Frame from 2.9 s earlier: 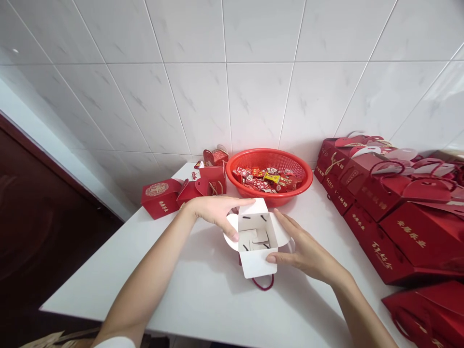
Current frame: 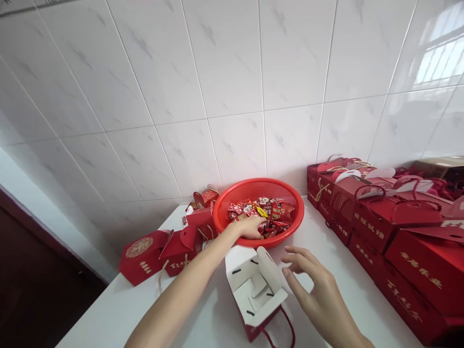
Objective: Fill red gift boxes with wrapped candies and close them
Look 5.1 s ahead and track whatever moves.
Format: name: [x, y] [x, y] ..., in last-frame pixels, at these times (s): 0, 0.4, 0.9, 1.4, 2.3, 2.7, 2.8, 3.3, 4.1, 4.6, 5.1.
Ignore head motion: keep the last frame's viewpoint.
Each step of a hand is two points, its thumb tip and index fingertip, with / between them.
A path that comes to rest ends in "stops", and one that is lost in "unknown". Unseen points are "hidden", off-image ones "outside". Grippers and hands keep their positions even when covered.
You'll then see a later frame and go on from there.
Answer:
handful of red wrapped candies: hidden [264, 213] [263, 212] [268, 227] [261, 208] [262, 207] [259, 208] [268, 223] [272, 224] [265, 204] [260, 203]
left hand: [262, 240]/[268, 227] [269, 225]/[271, 204] [264, 221]/[265, 195] [268, 235]/[275, 235] [270, 209]/[267, 208] [266, 207]/[267, 210] [261, 208]/[266, 211] [267, 231]/[277, 227] [266, 233]/[273, 232] [273, 214]/[270, 208] [269, 213]/[266, 205]

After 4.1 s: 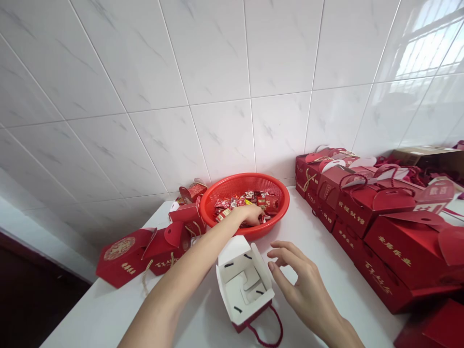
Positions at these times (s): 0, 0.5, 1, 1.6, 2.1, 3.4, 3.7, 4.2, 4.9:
handful of red wrapped candies: [260, 217] [253, 198] [248, 196] [247, 198] [252, 196] [268, 190] stops
left hand: [254, 227]/[262, 225] [260, 207]/[258, 202] [257, 206]/[254, 198] [252, 207]/[252, 198] [256, 202]/[253, 203] [253, 218]/[261, 218] [257, 221]/[259, 222] [259, 226]/[258, 225] [252, 194]/[251, 196]
right hand: [273, 261]/[268, 262] [272, 260]/[267, 262] [271, 260]/[266, 261] [272, 260]/[266, 261] [271, 231]/[267, 229] [266, 182]/[268, 182] stops

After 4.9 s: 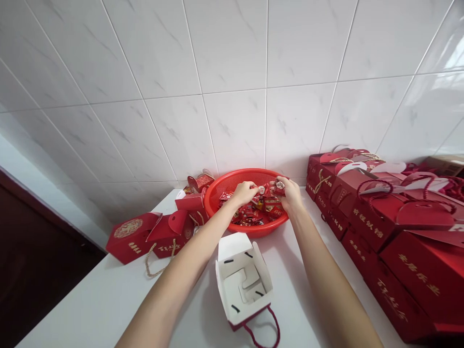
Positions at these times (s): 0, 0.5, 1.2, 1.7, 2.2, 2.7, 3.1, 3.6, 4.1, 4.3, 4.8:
left hand: [259, 189]/[258, 191] [256, 222]/[260, 212] [253, 219]/[252, 208] [258, 218]/[259, 208] [264, 181]/[254, 189] [268, 214]/[275, 209] [267, 221]/[273, 222] [265, 185]/[268, 181] [262, 204]/[267, 204] [263, 194]/[268, 197] [251, 204]/[257, 205]
right hand: [277, 178]/[278, 179] [277, 177]/[278, 178] [276, 177]/[278, 178] [276, 177]/[278, 178] [276, 179]/[276, 179] [276, 178]/[278, 178] [278, 178]/[279, 178] [275, 179]/[277, 179] [281, 175]/[287, 177] stops

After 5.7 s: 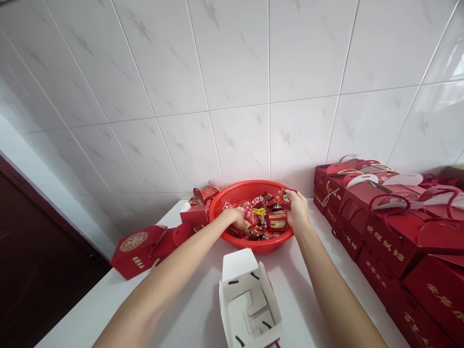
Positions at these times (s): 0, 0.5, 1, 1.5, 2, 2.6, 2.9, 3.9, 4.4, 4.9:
left hand: [250, 238]/[241, 229] [251, 217]/[249, 219] [257, 237]/[255, 226] [246, 212]/[249, 205] [238, 220]/[243, 212] [245, 223]/[247, 214] [245, 226]/[248, 219] [247, 202]/[250, 205] [254, 208]/[255, 207] [243, 241]/[251, 232]

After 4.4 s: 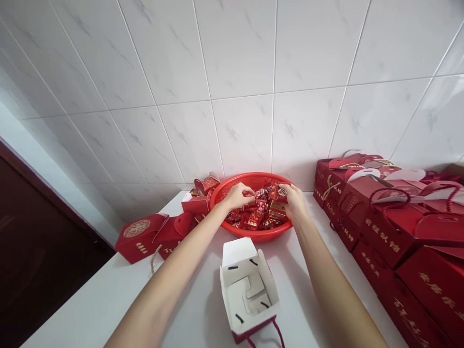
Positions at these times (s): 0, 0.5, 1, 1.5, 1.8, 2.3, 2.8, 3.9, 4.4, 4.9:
left hand: [254, 200]/[255, 199] [242, 231]/[250, 223] [244, 237]/[252, 235] [256, 212]/[259, 198] [258, 209]/[259, 194] [252, 200]/[245, 201] [263, 196]/[265, 199] [253, 210]/[259, 208] [256, 215]/[259, 213] [263, 226]/[269, 217]

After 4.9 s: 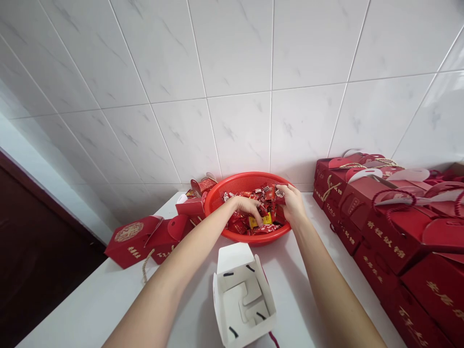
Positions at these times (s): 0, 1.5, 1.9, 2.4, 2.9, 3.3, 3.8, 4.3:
left hand: [261, 229]/[267, 219] [271, 202]/[266, 207] [269, 189]/[265, 201] [264, 204]/[267, 206] [259, 210]/[265, 204] [253, 217]/[257, 213] [247, 207]/[255, 206] [250, 194]/[251, 197]

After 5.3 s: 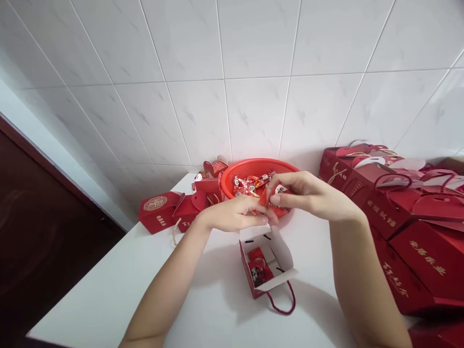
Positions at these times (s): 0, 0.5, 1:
red gift box with white interior and cord handle: [265, 263] [265, 263] [258, 251]
handful of red wrapped candies: [276, 198] [263, 239] [256, 255]
right hand: [270, 201]/[271, 206] [260, 234]/[251, 239] [274, 257]/[269, 234]

